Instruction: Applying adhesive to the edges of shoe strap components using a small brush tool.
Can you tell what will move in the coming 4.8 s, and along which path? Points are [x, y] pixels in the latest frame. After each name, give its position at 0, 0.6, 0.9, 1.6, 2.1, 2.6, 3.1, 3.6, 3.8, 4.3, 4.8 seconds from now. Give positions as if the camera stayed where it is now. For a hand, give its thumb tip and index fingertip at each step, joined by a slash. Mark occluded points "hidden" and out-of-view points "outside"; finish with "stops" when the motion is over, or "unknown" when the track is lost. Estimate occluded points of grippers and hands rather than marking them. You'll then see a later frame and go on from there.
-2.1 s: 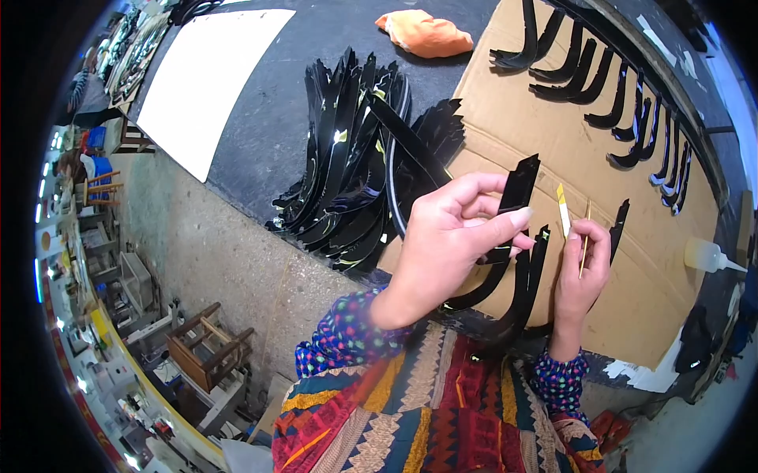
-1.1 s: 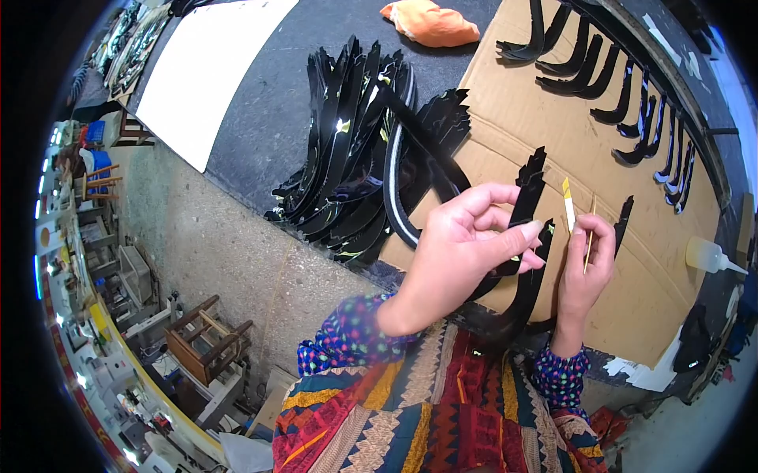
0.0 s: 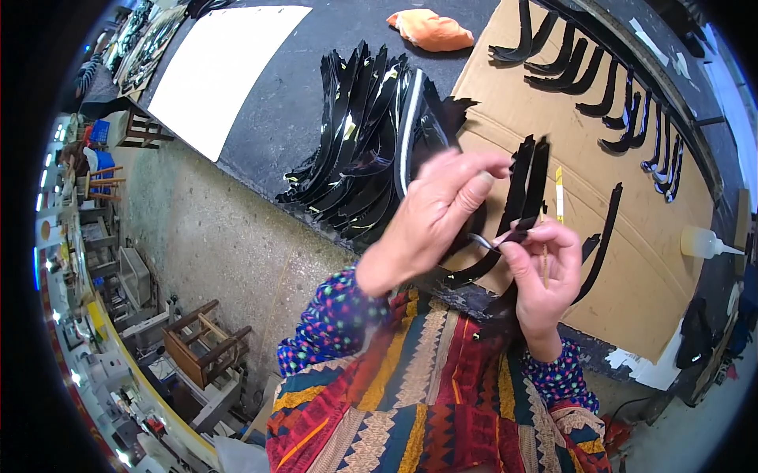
yellow and white template strip: [559, 196] [559, 196] [559, 196] [554, 205] [537, 203] [493, 205] [493, 202] stops
thin golden stick tool: [546, 251] [507, 237] [548, 220] [583, 218] [555, 218] [523, 217] stops
curved black shoe strap: [491, 242] [480, 224] [487, 218] stops
left hand: [488, 186]/[493, 169] [439, 208]/[450, 188] [462, 238]/[483, 215] [486, 254]/[491, 217] [488, 251]/[487, 208] [476, 248]/[483, 212] [472, 239]/[479, 218] [477, 236]/[481, 218] [478, 235]/[482, 218] [479, 234]/[480, 217] [479, 234]/[488, 205]
right hand: [500, 252]/[532, 230] [482, 263]/[498, 241] [527, 245]/[542, 232] [567, 223]/[575, 219] [540, 235]/[553, 222] [503, 234]/[512, 221] [502, 232]/[509, 219] stops

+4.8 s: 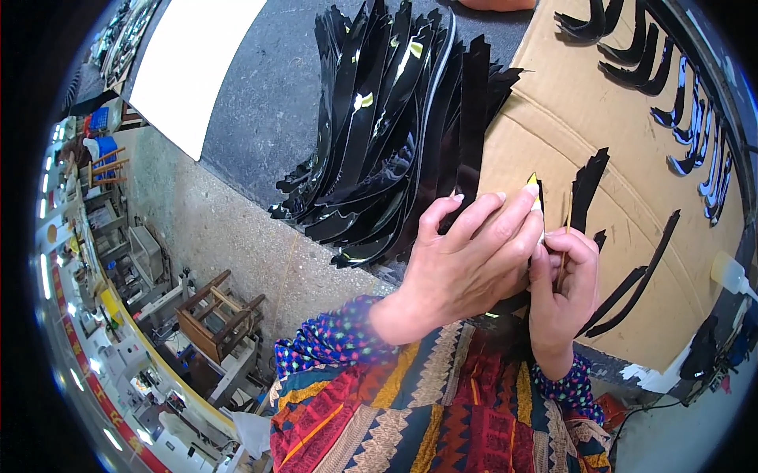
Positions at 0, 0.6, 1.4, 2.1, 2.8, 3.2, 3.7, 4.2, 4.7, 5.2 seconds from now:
yellow and white template strip: [538, 210] [539, 212] [540, 217] [539, 224] [541, 226] [540, 226] [540, 226] [539, 225] [540, 215] [599, 218]
thin golden stick tool: [565, 236] [565, 238] [569, 242] [587, 246] [588, 236] [586, 235] [583, 237] [592, 233] [566, 249] [617, 265]
right hand: [537, 247]/[552, 236] [536, 248]/[552, 238] [539, 253]/[554, 239] [557, 258]/[578, 228] [587, 228]/[570, 222] [582, 224]/[568, 225] [580, 227]/[566, 229] [588, 222]/[568, 225] [542, 243]/[558, 227] [594, 251]/[612, 239]

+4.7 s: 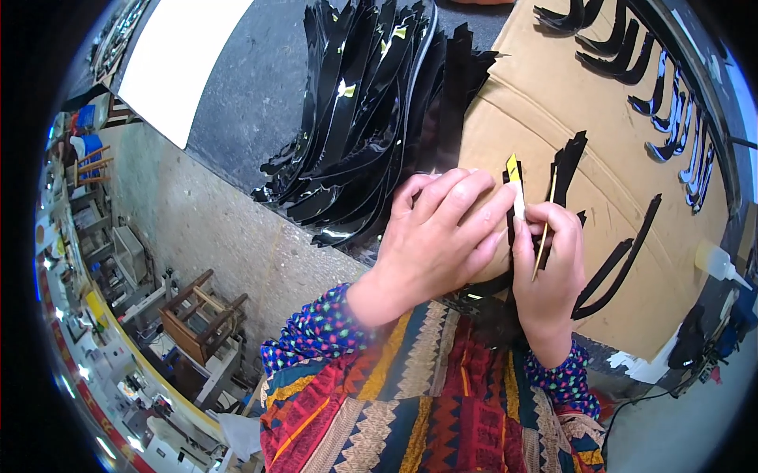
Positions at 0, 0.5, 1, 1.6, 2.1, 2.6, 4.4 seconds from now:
yellow and white template strip: [518, 195] [578, 199] [602, 195] [590, 182] [586, 177] [590, 178] [645, 218]
thin golden stick tool: [545, 229] [598, 245] [625, 242] [614, 230] [603, 224] [588, 216] hidden
black shoe strap with white stripe: [634, 252] [634, 252] [634, 252] [634, 252] [634, 252] [634, 252] [651, 216]
left hand: [493, 232]/[508, 193] [489, 234]/[509, 194] [485, 235]/[508, 195] [483, 230]/[501, 188] [478, 225]/[498, 184] [451, 398]/[441, 401] [496, 257]/[496, 235]
right hand: [521, 224]/[536, 207] [574, 231]/[591, 219] [608, 227]/[624, 218] [595, 215]/[610, 206] [585, 210]/[598, 199] [576, 204]/[591, 196] [632, 227]/[641, 221]

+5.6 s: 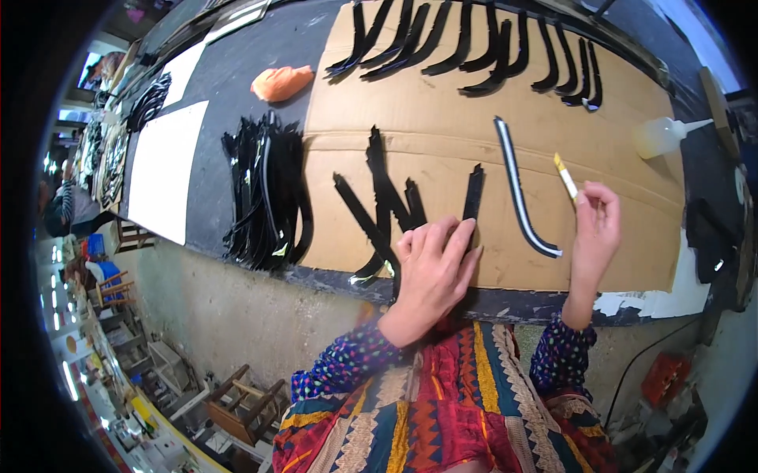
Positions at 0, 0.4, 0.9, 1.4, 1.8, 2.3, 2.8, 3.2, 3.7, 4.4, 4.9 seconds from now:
thin golden stick tool: hidden [543, 192] [526, 208] [506, 226] [487, 242] hidden hidden hidden hidden hidden hidden
orange cloth: [282, 84] [282, 84] [282, 84] [282, 84] [282, 84] [282, 84] [290, 85] [288, 66] [277, 67] [319, 110] [342, 128]
plastic squeeze bottle: [660, 137] [660, 137] [660, 137] [660, 137] [660, 137] [660, 137] [660, 137] [659, 136] [502, 141] [420, 195] [404, 198]
curved black shoe strap: [367, 225] [367, 225] [367, 228] [403, 275] [394, 239] [388, 243] [383, 248] stops
black shoe strap with white stripe: [516, 192] [513, 179] [516, 186] [489, 192] [432, 255] [407, 246] stops
curved black shoe strap: [470, 213] [470, 213] [470, 213] [468, 244] [430, 235] [423, 249] [423, 256] stops
curved black shoe strap: [417, 213] [417, 213] [417, 213] [417, 213] [422, 245] hidden hidden hidden hidden hidden hidden
long black shoe strap: [383, 189] [383, 189] [383, 189] [383, 189] [401, 217] [390, 217] stops
left hand: [474, 254]/[469, 222] [392, 239]/[357, 219] [399, 249]/[369, 221] [409, 284]/[391, 259] [415, 291]/[400, 268] [409, 268]/[402, 273] [280, 92]/[286, 66] [289, 70]/[288, 60] [288, 36]/[342, 16] [346, 70]/[381, 40] [373, 103]/[360, 87]
right hand: [580, 197]/[585, 191] [524, 202]/[537, 198] [516, 204]/[526, 193] [496, 215]/[503, 203] [458, 242]/[470, 232] [460, 246]/[466, 233] [587, 198]/[605, 177] [646, 132]/[665, 130] [489, 172]/[516, 90] [439, 219]/[434, 140] [419, 212]/[416, 126]

